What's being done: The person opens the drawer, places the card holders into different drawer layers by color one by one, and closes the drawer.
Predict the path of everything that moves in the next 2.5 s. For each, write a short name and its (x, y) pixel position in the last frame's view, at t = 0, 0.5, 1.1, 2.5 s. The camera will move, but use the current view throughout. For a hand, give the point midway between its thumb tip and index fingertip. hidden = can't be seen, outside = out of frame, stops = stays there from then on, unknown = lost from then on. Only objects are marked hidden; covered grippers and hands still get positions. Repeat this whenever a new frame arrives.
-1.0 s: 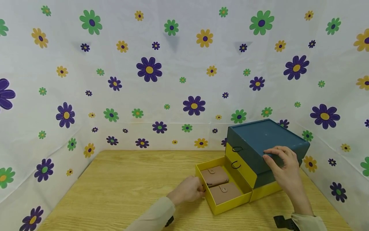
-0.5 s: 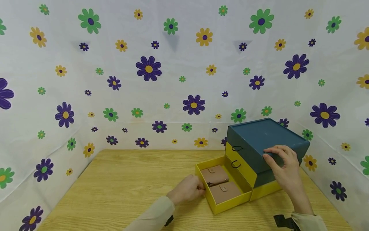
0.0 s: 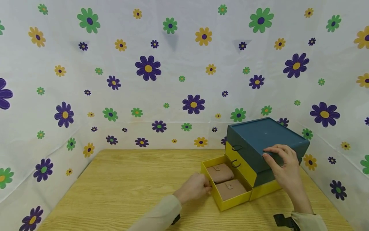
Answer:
left hand: (202, 186) (205, 184) (214, 179) unknown

